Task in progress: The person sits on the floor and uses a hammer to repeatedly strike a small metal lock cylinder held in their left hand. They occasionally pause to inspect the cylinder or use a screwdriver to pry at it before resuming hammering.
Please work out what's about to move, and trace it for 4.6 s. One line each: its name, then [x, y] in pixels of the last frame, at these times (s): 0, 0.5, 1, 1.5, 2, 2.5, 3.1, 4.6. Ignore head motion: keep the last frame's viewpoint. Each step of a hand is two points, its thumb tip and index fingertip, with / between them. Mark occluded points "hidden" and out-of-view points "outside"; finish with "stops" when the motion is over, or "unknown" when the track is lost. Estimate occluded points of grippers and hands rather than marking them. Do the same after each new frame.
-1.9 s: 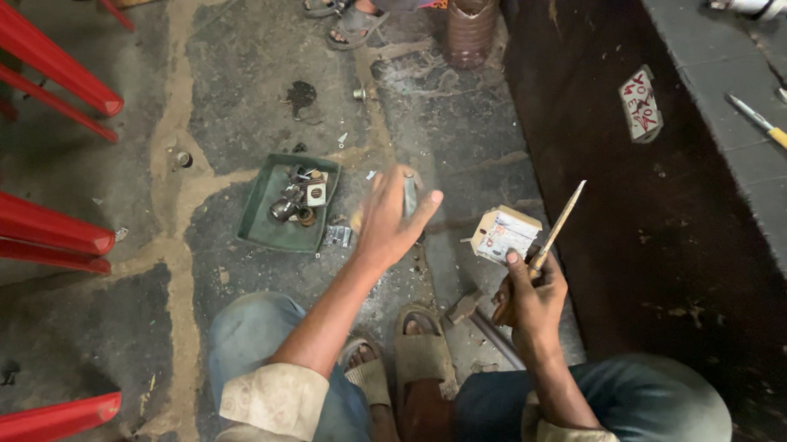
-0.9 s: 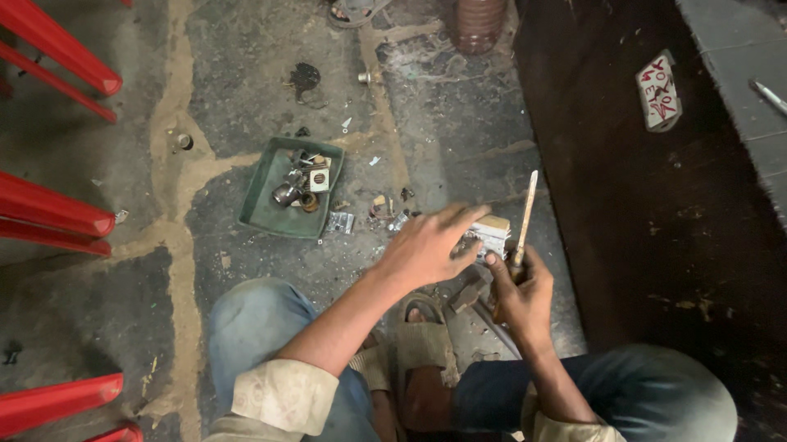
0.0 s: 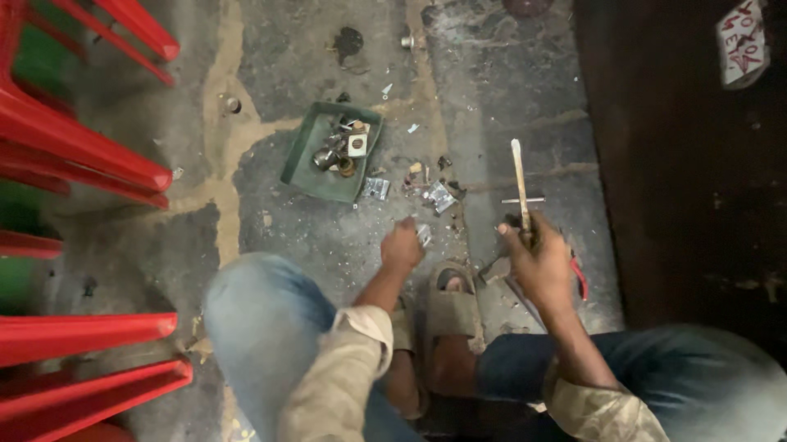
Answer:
flat screwdriver with a yellow-brown handle: [525, 211] [513, 221] [513, 221] [511, 219] [492, 223] [479, 234] [461, 266] [435, 245]
white and tan metal block: [422, 235] [412, 254] [380, 238] [383, 253] [406, 281] [425, 287] [431, 295] hidden
left hand: [414, 242]/[410, 225] [404, 263]/[402, 248] [382, 249]/[373, 225] [387, 261]/[376, 237] [403, 265]/[384, 258] [408, 283]/[403, 280] [414, 289]/[414, 284] [419, 249]/[443, 253]
right hand: [503, 231]/[512, 226] [493, 237]/[498, 234] [492, 236]/[501, 229] [490, 237]/[495, 236] [480, 246]/[488, 240] [475, 259]/[486, 248] [471, 280]/[477, 267] [481, 245]/[478, 244]

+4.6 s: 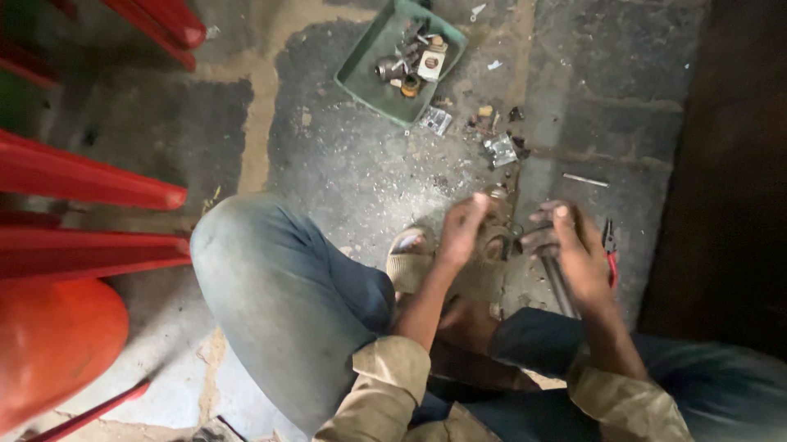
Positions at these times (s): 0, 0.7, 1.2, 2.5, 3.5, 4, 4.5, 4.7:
flat screwdriver with a yellow-brown handle: [492, 199] [463, 209] [461, 215] [475, 223] [476, 229] [461, 218] [466, 226] [469, 227]
hammer with a dark handle: [552, 268] [548, 251] [545, 242] [547, 238] [579, 227] [535, 237] [517, 239] [561, 212]
left hand: [477, 199]/[493, 210] [455, 197]/[464, 206] [478, 205]/[472, 224] [489, 222]/[482, 210] [498, 237]/[492, 217] [482, 220]/[473, 200] [485, 233]/[484, 215] [492, 231]/[486, 225]
right hand: [555, 214]/[544, 211] [525, 262]/[554, 244] [528, 239]/[553, 239] [537, 256]/[547, 253] [544, 247]/[558, 237] [529, 251]/[538, 259] [510, 243]/[518, 240] [549, 228]/[553, 228]

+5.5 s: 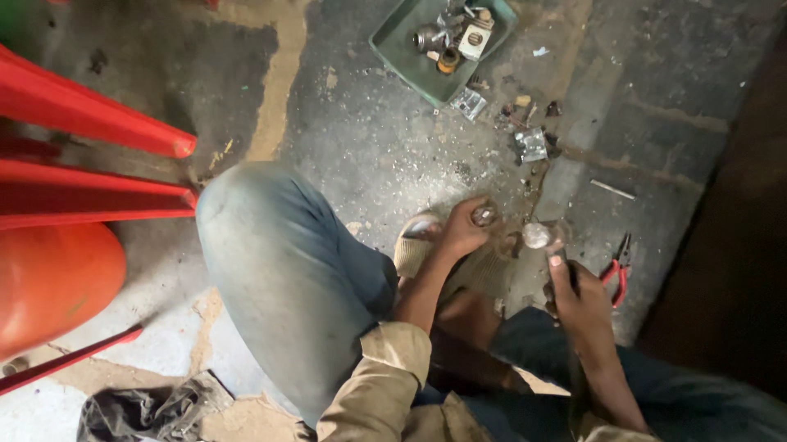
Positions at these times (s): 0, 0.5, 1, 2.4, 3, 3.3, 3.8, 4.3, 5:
flat screwdriver with a yellow-brown handle: [482, 216] [458, 237] [439, 252] [486, 211] [483, 218] [494, 222] [500, 227] [485, 217] [455, 187]
hammer with a dark handle: [556, 260] [557, 258] [563, 260] [558, 262] [555, 265] [567, 259] [722, 287] [597, 280] [561, 283]
left hand: [506, 219]/[499, 206] [470, 240]/[469, 232] [469, 243]/[476, 238] [514, 215]/[506, 211] [512, 220]/[493, 228] [511, 230]/[506, 231] [517, 236]/[509, 228] [508, 224]/[497, 212] [476, 181]/[470, 187]
right hand: [556, 260]/[549, 284] [563, 260]/[554, 284] [568, 260]/[559, 285] [540, 273]/[548, 276] [541, 270]/[544, 277] [557, 263]/[547, 264] [728, 306]/[658, 295] [596, 273]/[578, 295] [563, 279]/[551, 306]

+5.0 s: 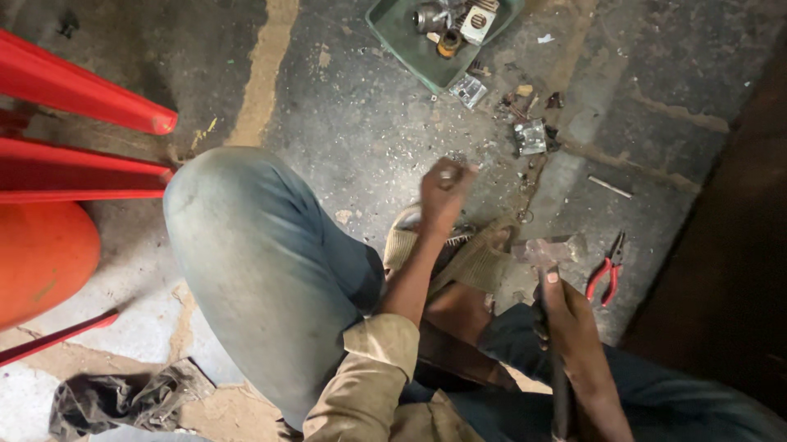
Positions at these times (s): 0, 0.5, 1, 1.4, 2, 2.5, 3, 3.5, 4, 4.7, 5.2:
flat screwdriver with a yellow-brown handle: [448, 178] [469, 209] [432, 244] [472, 186] [479, 196] [479, 199] [488, 214] [490, 215] [472, 198] [476, 206] [486, 222]
hammer with a dark handle: [550, 281] [542, 282] [535, 280] [535, 282] [535, 281] [533, 279] [571, 251] [596, 255] [545, 270] [541, 272] [690, 248]
left hand: [469, 173]/[463, 178] [473, 213]/[475, 209] [464, 233]/[465, 232] [487, 191]/[466, 198] [507, 204]/[498, 204] [505, 208]/[497, 203] [506, 224]/[499, 214] [500, 219]/[498, 215] [491, 200]/[480, 198] [494, 213]/[487, 212] [504, 232]/[494, 217]
right hand: [553, 277]/[539, 303] [545, 275]/[531, 303] [540, 276]/[526, 301] [545, 276]/[529, 301] [552, 274]/[529, 300] [549, 273]/[528, 299] [566, 260]/[553, 283] [582, 253]/[574, 283] [551, 264]/[540, 290] [542, 266]/[533, 294] [670, 276]/[628, 258]

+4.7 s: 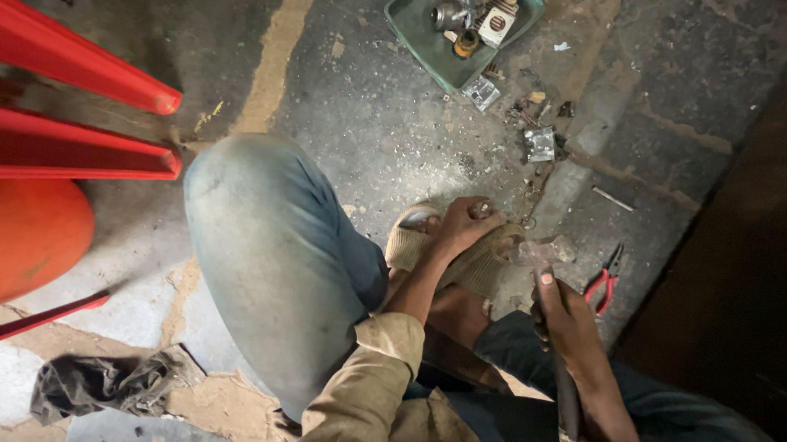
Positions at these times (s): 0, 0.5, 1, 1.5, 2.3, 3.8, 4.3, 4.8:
flat screwdriver with a yellow-brown handle: [481, 210] [490, 227] [485, 224] [496, 236] [489, 243] [441, 245] [464, 170] [473, 196]
hammer with a dark handle: [545, 282] [706, 273] [593, 265] [633, 268] [567, 265] [581, 277] [573, 277] [566, 276]
left hand: [499, 219]/[492, 217] [507, 239]/[498, 223] [502, 222]/[493, 221] [508, 242]/[499, 226] [498, 236]/[496, 231] [466, 241]/[459, 236] [491, 170]/[468, 189] [501, 200]/[487, 205]
right hand: [547, 277]/[535, 303] [684, 300]/[641, 278] [584, 274]/[566, 293] [618, 283]/[612, 291] [555, 259]/[544, 264] [591, 269]/[567, 293] [584, 271]/[561, 295] [577, 269]/[556, 296]

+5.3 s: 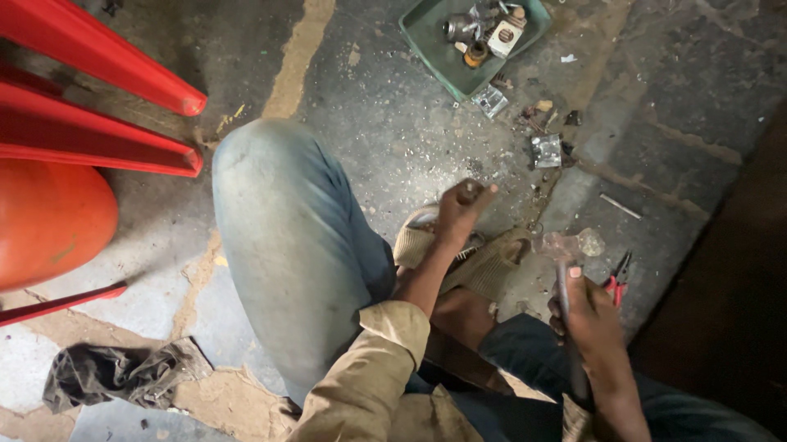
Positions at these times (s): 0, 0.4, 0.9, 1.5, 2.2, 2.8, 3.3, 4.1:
flat screwdriver with a yellow-brown handle: [469, 193] [487, 203] [502, 229] [504, 251] [466, 232] [458, 237] [481, 204] [475, 197]
left hand: [493, 191]/[484, 202] [510, 205]/[500, 209] [520, 236]/[518, 228] [516, 256]/[517, 242] [482, 233]/[488, 229] [471, 235]/[469, 234] [487, 201]/[480, 202] [498, 200]/[492, 204]
right hand: [576, 269]/[556, 293] [574, 271]/[554, 296] [570, 270]/[552, 290] [551, 277]/[552, 288] [580, 274]/[565, 304] [577, 275]/[558, 299] [567, 275]/[553, 294] [565, 278]/[549, 302]

